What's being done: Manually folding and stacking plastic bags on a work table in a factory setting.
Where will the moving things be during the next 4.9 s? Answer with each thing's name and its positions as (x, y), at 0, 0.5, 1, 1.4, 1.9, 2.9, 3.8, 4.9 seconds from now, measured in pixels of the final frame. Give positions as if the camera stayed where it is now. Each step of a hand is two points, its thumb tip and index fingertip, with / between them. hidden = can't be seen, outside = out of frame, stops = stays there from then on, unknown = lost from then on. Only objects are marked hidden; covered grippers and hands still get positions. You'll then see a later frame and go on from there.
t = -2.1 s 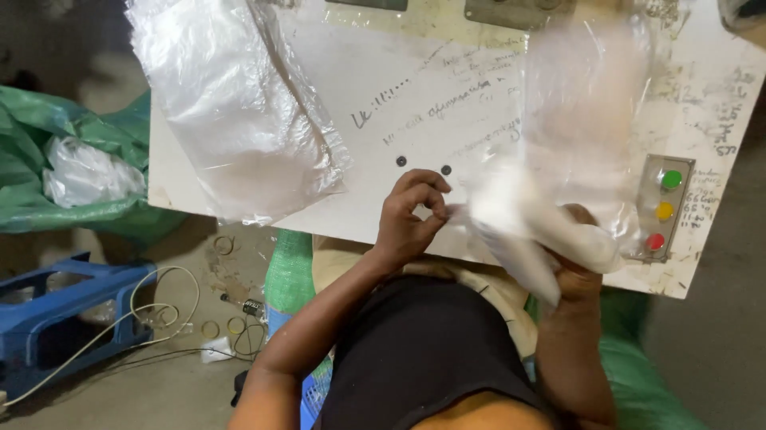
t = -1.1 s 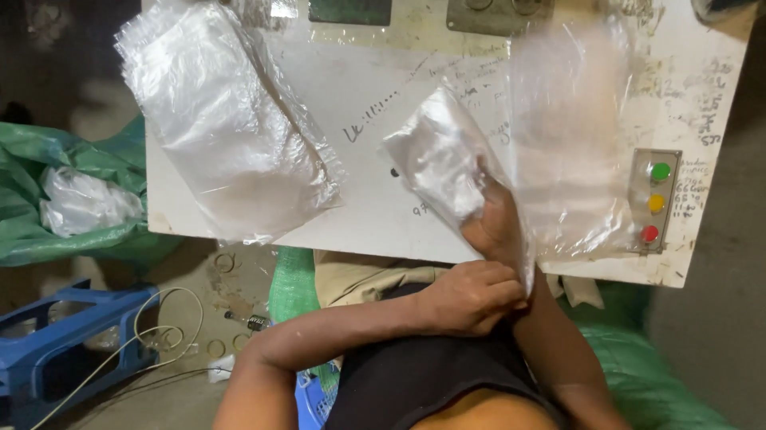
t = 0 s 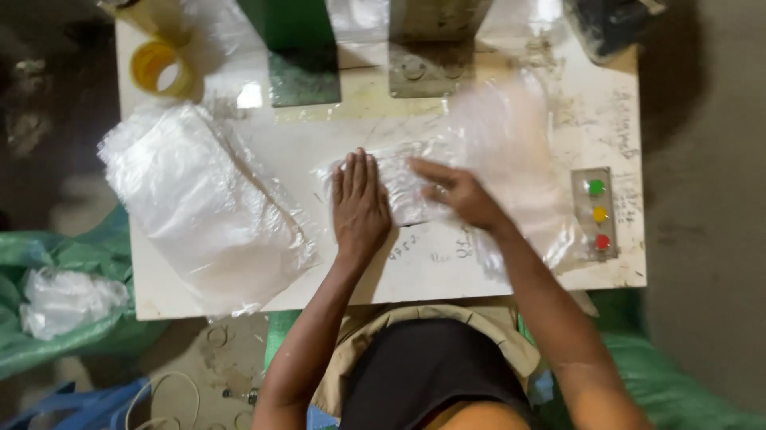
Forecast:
stack of clear plastic bags: (517, 167) (502, 188) (499, 339) (453, 350) (432, 353) (382, 205) (381, 192) (506, 206)
left hand: (384, 189)/(372, 157) (406, 218)/(381, 188) (473, 332)/(467, 304) (425, 327)/(441, 331) (409, 290)/(444, 308) (359, 212)/(337, 181) (357, 193)/(320, 167) (377, 205)/(388, 206)
right hand: (419, 196)/(416, 160) (500, 171)/(535, 140) (529, 327)/(510, 313) (475, 353)/(425, 323) (514, 383)/(419, 320) (332, 219)/(312, 190) (392, 175)/(402, 146) (481, 233)/(489, 208)

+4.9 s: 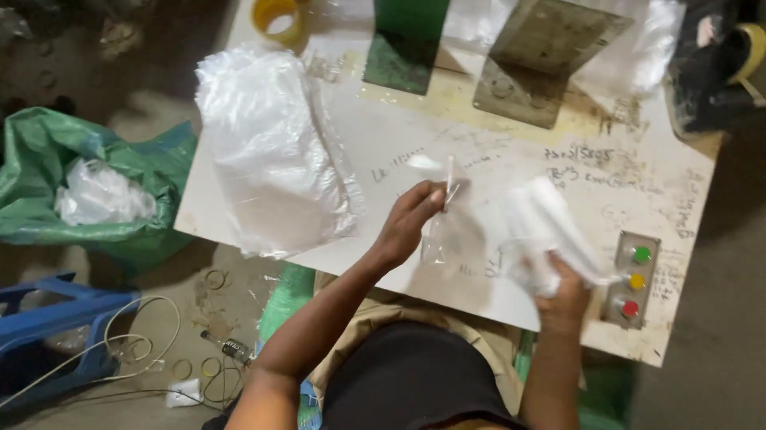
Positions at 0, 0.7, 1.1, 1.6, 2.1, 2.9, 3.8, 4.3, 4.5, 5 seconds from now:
stack of clear plastic bags: (551, 236) (562, 250) (533, 236) (502, 226) (471, 219) (440, 228) (455, 223) (462, 227) (460, 228) (465, 276)
single clear plastic bag: (437, 209) (469, 212) (462, 241) (461, 193) (447, 208) (446, 232) hidden hidden hidden hidden
left hand: (432, 195)/(440, 200) (447, 195)/(441, 195) (444, 223)/(435, 224) (464, 239)/(473, 226) (501, 261)/(497, 261) (518, 285)/(520, 256) (443, 223)/(455, 185) (453, 225)/(461, 195) (450, 230)/(451, 198) (448, 268)/(435, 268)
right hand: (517, 254)/(533, 234) (549, 256)/(558, 245) (530, 252)/(526, 234) (510, 248)/(500, 245) (499, 244)/(518, 234) (517, 246)/(517, 217) (413, 205)/(442, 160) (484, 198)/(489, 174) (484, 229)/(490, 208) (473, 246)/(476, 234)

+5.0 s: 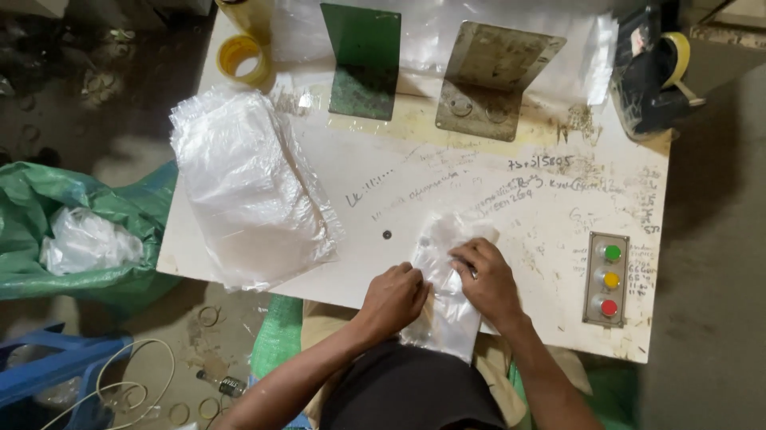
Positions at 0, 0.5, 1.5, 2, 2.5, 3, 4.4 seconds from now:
stack of clear plastic bags: (445, 293) (444, 297) (439, 313) (438, 314) (407, 239) (400, 239) (471, 251)
left hand: (428, 287)/(417, 288) (438, 257)/(433, 244) (438, 280)/(443, 265) (441, 292)/(430, 278) (406, 256)/(400, 252) (400, 255)/(393, 247) (459, 300)/(458, 235)
right hand: (450, 263)/(451, 251) (455, 265)/(451, 261) (444, 288)/(455, 278) (446, 279)/(458, 293) (732, 120)/(717, 115) (721, 75)/(715, 90) (480, 229)/(478, 214)

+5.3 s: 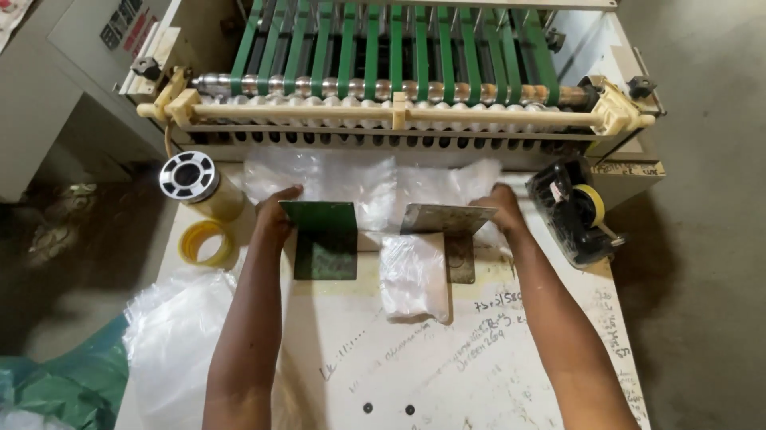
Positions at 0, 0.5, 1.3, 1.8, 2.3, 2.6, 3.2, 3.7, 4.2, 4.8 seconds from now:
stack of clear plastic bags: (314, 179) (216, 232) outside outside (417, 409) (417, 427) (364, 402) (351, 409) (359, 415) (359, 415)
stack of clear plastic bags: (449, 185) (533, 277) (526, 353) (526, 353) (526, 353) (526, 353) (526, 353) (533, 341) outside outside
left hand: (300, 181)/(280, 197) (234, 244)/(188, 238) (393, 425)/(385, 415) outside (383, 416)/(372, 383) outside/(395, 424) (367, 428)/(363, 389) (415, 411)/(405, 379) outside/(464, 417) outside
right hand: (467, 206)/(491, 192) (546, 319)/(544, 300) (477, 413)/(445, 415) outside outside/(423, 421) outside/(422, 414) (378, 414)/(387, 417) (533, 330)/(574, 304) (512, 427)/(499, 424) outside

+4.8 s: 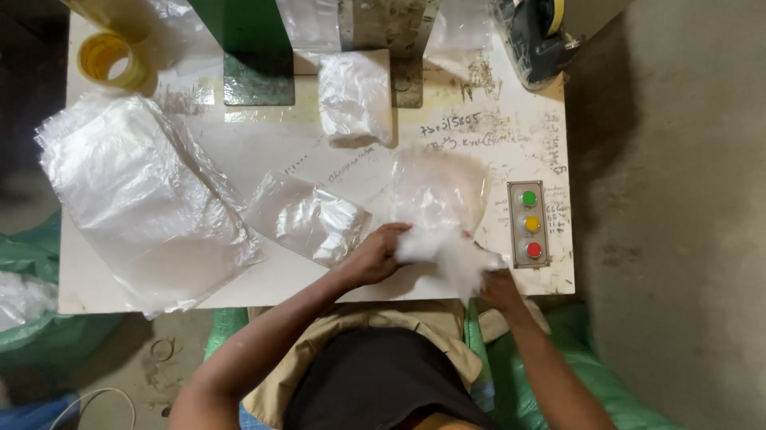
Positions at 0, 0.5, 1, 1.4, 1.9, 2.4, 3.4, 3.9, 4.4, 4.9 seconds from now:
stack of clear plastic bags: (309, 219) (309, 219) (309, 219) (323, 218) (364, 266) hidden hidden hidden hidden hidden
stack of clear plastic bags: (443, 221) (450, 203) (420, 241) (446, 239) (416, 255) (393, 258) (461, 223) (424, 272) (392, 269) (393, 268)
single clear plastic bag: hidden hidden hidden hidden hidden hidden (344, 203) (423, 217) (403, 211) (424, 217)
left hand: (418, 251)/(418, 255) (410, 213)/(384, 196) (416, 255)/(410, 225) (294, 237)/(317, 207) (374, 242)/(387, 235) (384, 273)/(387, 243) (334, 220)/(345, 207) (374, 249)/(373, 230) (380, 248)/(366, 247) (353, 241)/(368, 216)
right hand: (461, 265)/(457, 247) (453, 240)/(453, 218) (438, 252)/(444, 231) (455, 244)/(472, 230) (430, 249)/(436, 222) (421, 272)/(442, 197) (473, 243)/(487, 229) (455, 296)/(443, 265) (415, 287)/(423, 268) (433, 289)/(397, 257)

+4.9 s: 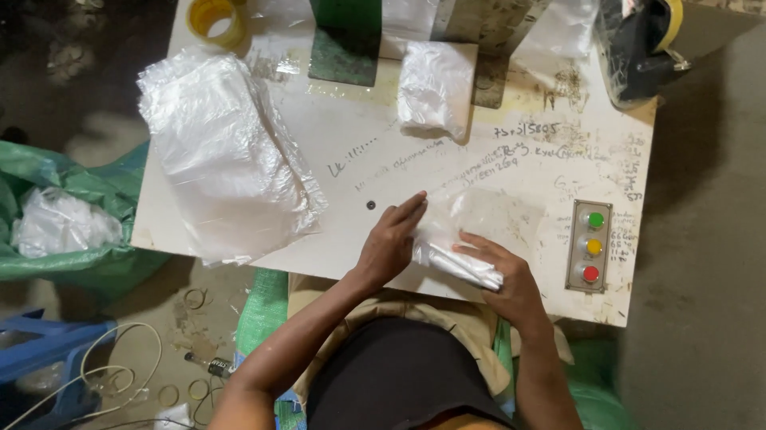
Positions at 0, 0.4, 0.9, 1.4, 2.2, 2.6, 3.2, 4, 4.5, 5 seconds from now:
stack of clear plastic bags: (458, 260) (481, 237) (472, 232) (448, 226) (426, 233) (425, 238) (432, 234) (428, 238) (427, 237) (438, 236)
single clear plastic bag: (485, 217) (451, 167) (439, 177) (436, 213) (426, 233) hidden hidden hidden hidden hidden
left hand: (408, 229)/(428, 207) (441, 246)/(439, 249) (459, 253)/(460, 249) (479, 289)/(484, 284) (508, 309)/(512, 289) (467, 273)/(470, 240) (441, 241)/(453, 204) (428, 248)/(425, 208) (444, 256)/(446, 213) (435, 242)/(437, 205)
right hand: (484, 290)/(454, 252) (477, 250)/(486, 248) (476, 251)/(482, 229) (480, 248)/(478, 253) (482, 255)/(495, 240) (531, 226)/(529, 198) (406, 224)/(424, 186) (410, 232)/(426, 197) (414, 236)/(432, 196) (446, 238)/(462, 205)

